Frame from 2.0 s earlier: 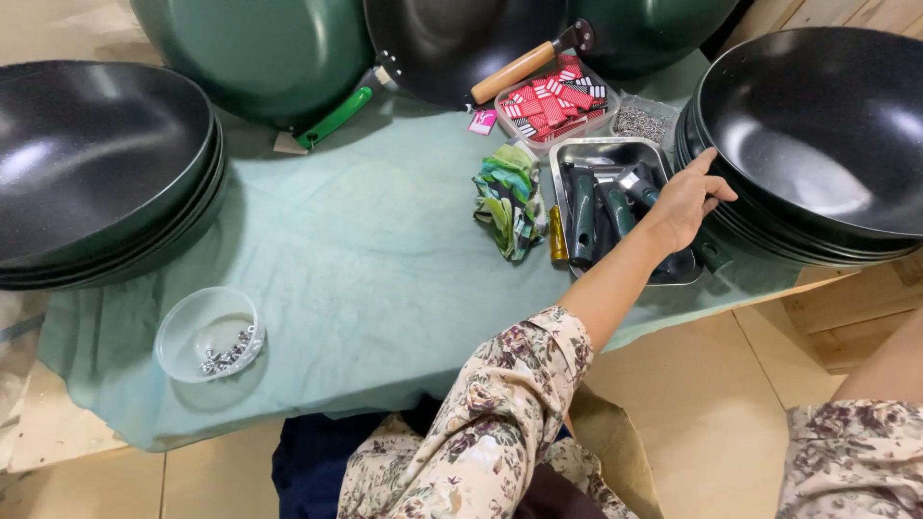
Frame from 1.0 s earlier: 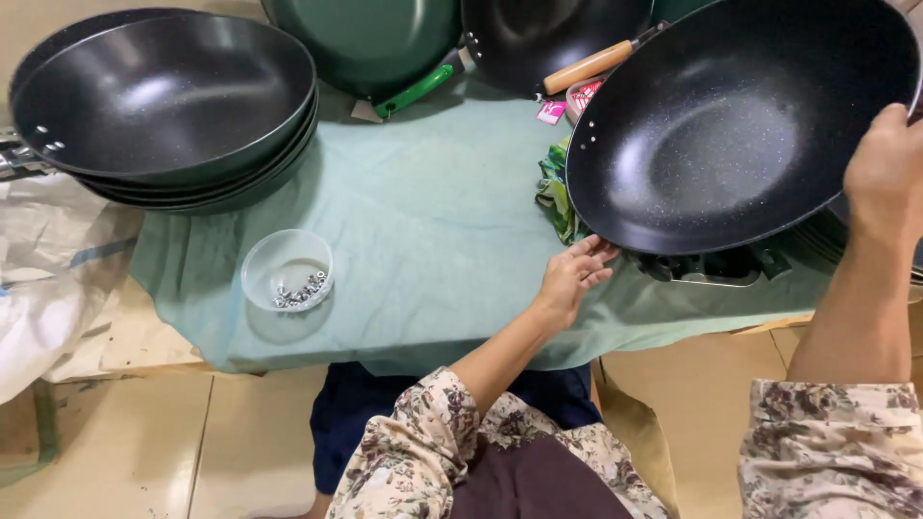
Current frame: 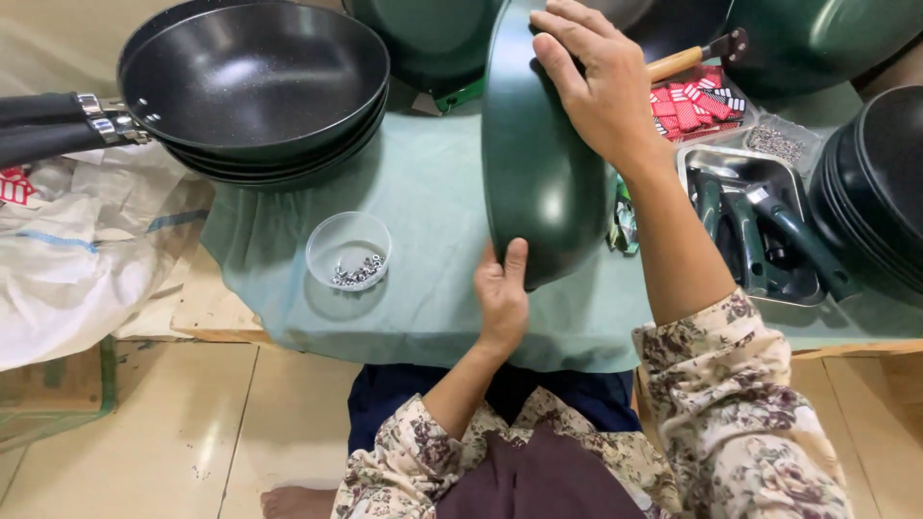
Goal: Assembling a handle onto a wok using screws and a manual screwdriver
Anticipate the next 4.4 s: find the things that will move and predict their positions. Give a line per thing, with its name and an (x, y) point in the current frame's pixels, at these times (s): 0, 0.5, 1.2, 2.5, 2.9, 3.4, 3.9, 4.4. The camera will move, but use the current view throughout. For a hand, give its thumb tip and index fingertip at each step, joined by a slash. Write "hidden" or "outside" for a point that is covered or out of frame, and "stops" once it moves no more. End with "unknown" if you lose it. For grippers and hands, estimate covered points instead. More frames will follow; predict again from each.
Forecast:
dark green wok: (545, 144) (496, 173) (510, 177) (521, 148) (517, 156) (513, 170) stops
green patterned cloth: (623, 219) (623, 219) (623, 219) (638, 204) (545, 267) (533, 277) (519, 282) (517, 280)
left hand: (517, 242)/(516, 214) (407, 169)/(419, 170) (410, 161)/(422, 166) (493, 217)/(499, 215) (491, 230)/(495, 229) (490, 252)/(493, 250) (491, 261)/(488, 254) (556, 287)/(553, 255)
right hand: (541, 39)/(534, 15) (618, 209)/(613, 196) (593, 242)/(583, 249) (629, 230)/(645, 199) (558, 260)/(570, 240) (557, 257)/(560, 249) (539, 272)/(533, 259) (618, 269)/(611, 259)

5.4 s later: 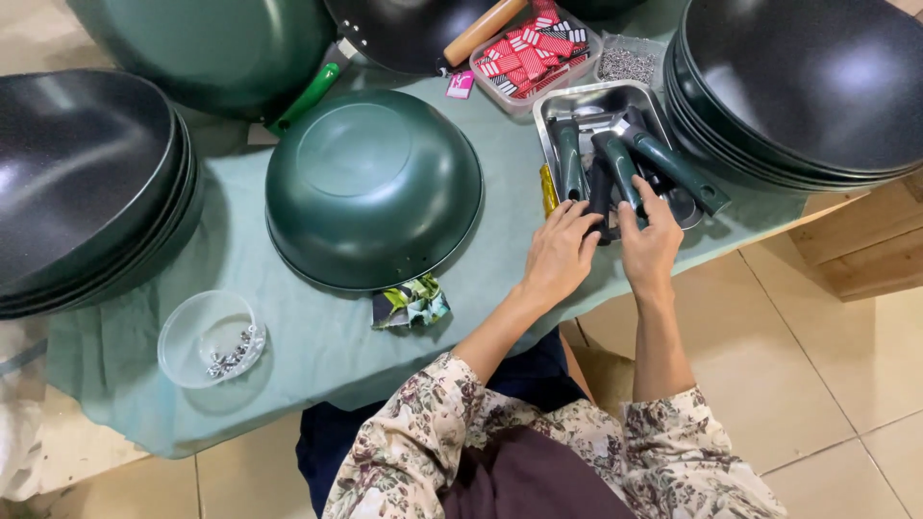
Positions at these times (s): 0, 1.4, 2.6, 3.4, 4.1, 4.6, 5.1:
wok handle with metal bracket: (620, 170) (355, 172) (365, 189) stops
round clear plastic bowl of screws: (211, 339) (211, 339) (220, 337) (241, 332) (244, 329) (241, 332) (250, 330)
left hand: (598, 234)/(600, 219) (377, 211)/(361, 186) (198, 383)/(169, 362) (228, 387)/(192, 368) (232, 386)/(197, 367) (227, 385)/(189, 363) (232, 380)/(197, 359)
right hand: (626, 204)/(636, 177) (385, 213)/(379, 185) (262, 340)/(235, 334) (247, 371)/(212, 343) (238, 367)/(220, 354) (227, 376)/(213, 357) (237, 341)/(229, 329)

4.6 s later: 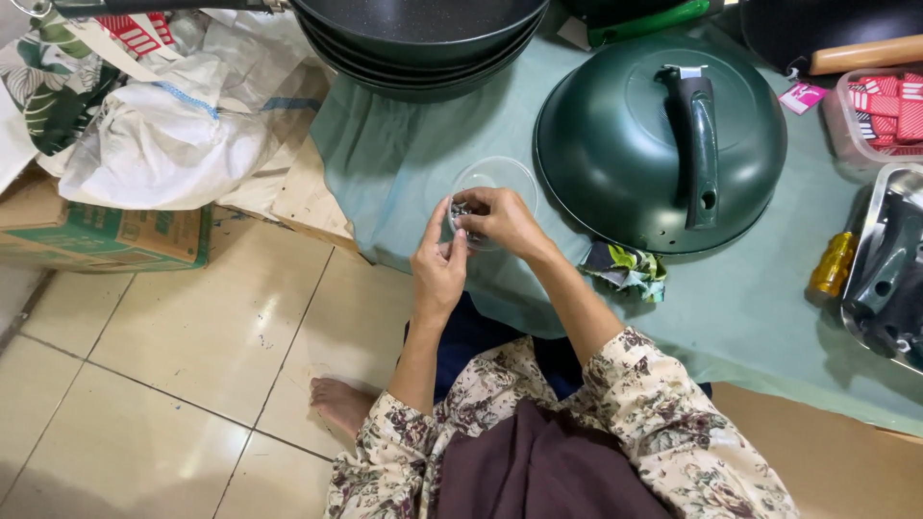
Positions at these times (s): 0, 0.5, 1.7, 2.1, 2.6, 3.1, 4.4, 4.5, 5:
handful of small screws and nuts: hidden hidden (483, 203) (483, 197) (493, 199) (491, 201) (506, 204) (508, 204) hidden
right hand: (452, 226)/(448, 202) (474, 203)/(468, 189) (489, 188)/(480, 179) (489, 191)/(481, 177) (503, 187)/(483, 177) (500, 202)/(479, 176) (524, 178)/(489, 177) (526, 177)/(492, 177) (501, 186)/(500, 178)

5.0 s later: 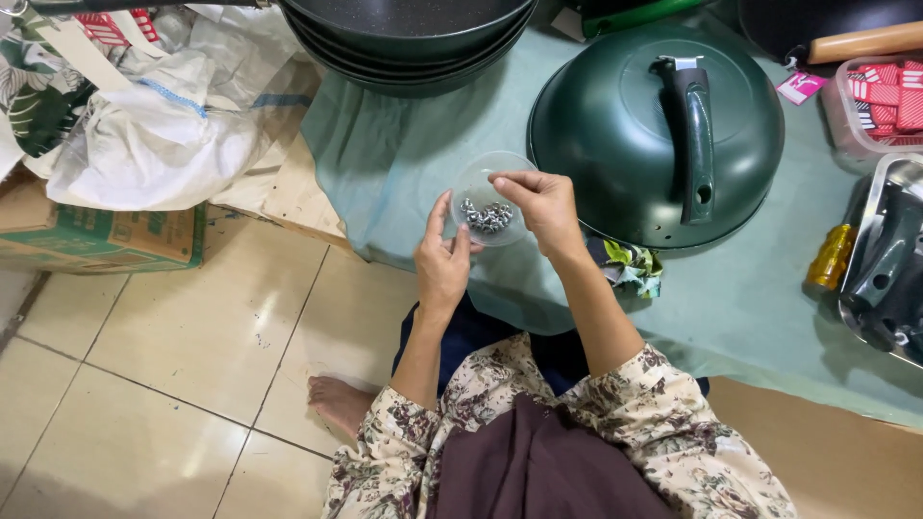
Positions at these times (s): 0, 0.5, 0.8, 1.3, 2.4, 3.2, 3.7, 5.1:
dark green wok: (656, 138) (656, 138) (656, 138) (656, 138) (656, 138) (656, 138) (656, 138) (657, 119)
wok handle with metal bracket: (695, 141) (695, 141) (695, 141) (695, 141) (695, 141) (695, 141) (695, 141) (741, 208)
round clear plastic bowl of screws: (495, 198) (498, 197) (495, 194) (471, 190) (404, 168) (437, 167) stops
handful of small screws and nuts: hidden hidden hidden hidden hidden (786, 289) (807, 298) (807, 298)
left hand: (460, 229)/(448, 194) (463, 231)/(450, 196) (460, 231)/(447, 196) (438, 225)/(417, 192) (370, 185)/(351, 160) (716, 296)/(742, 281) (724, 301)/(754, 289) (617, 211)/(596, 191)
right hand: (492, 180)/(492, 172) (468, 208)/(463, 199) (469, 211)/(465, 208) (476, 211)/(479, 204) (737, 285)/(742, 276) (756, 301)/(768, 262) (797, 309)/(813, 277) (747, 268)/(753, 231)

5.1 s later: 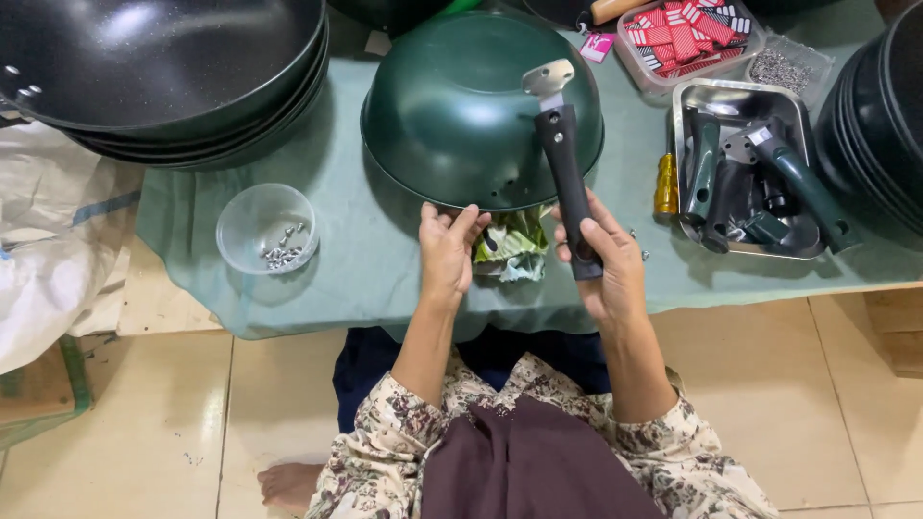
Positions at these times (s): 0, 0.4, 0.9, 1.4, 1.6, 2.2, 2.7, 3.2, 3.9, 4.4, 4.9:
wok handle with metal bracket: (565, 173) (545, 256) (525, 279) (516, 280) stops
left hand: (475, 207)/(451, 194) (473, 184)/(481, 187) (480, 184)/(490, 197) (490, 192)/(498, 201) stops
right hand: (584, 225)/(582, 190) (570, 300)/(552, 263) (551, 323)/(536, 280) (538, 328)/(528, 279) (536, 328)/(527, 277) (539, 328)/(530, 279) (542, 326)/(532, 278) (546, 326)/(533, 279) (545, 326)/(533, 276) (542, 327)/(532, 278) (535, 328)/(528, 277)

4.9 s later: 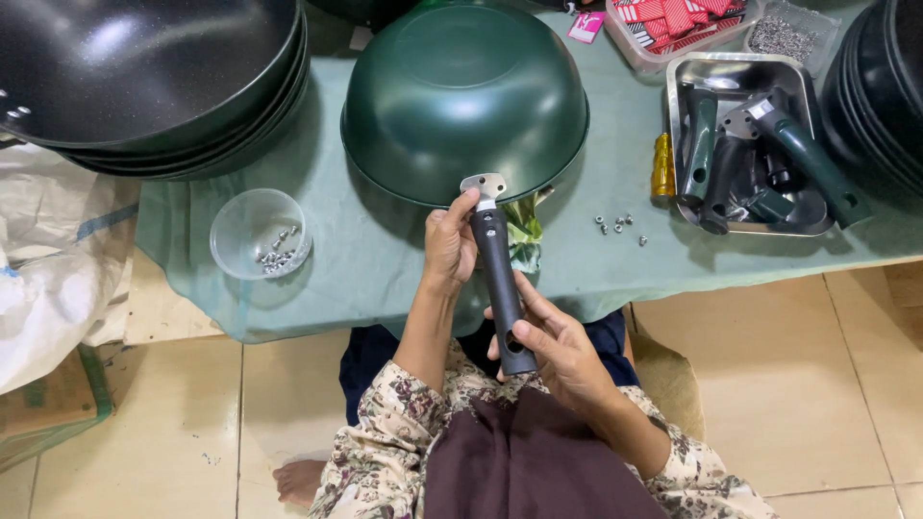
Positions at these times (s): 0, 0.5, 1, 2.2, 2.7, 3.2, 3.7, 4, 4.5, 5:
wok handle with metal bracket: (499, 275) (498, 276) (495, 275) (487, 264) (484, 261) (486, 263) (486, 264) (487, 267) stops
left hand: (479, 193)/(480, 201) (481, 193)/(481, 206) (478, 192)/(479, 208) (474, 175)/(472, 199) (467, 174)/(465, 187) (469, 177)/(466, 187) (469, 177)/(465, 188) (472, 182)/(470, 196) stops
right hand: (517, 325)/(511, 273) (517, 325)/(509, 273) (514, 323)/(507, 272) (516, 189)/(518, 188) (480, 157)/(481, 147) (478, 155)/(475, 149) (493, 162)/(485, 161) (562, 195)/(558, 183) (612, 232)/(621, 228) (537, 193)/(541, 183)

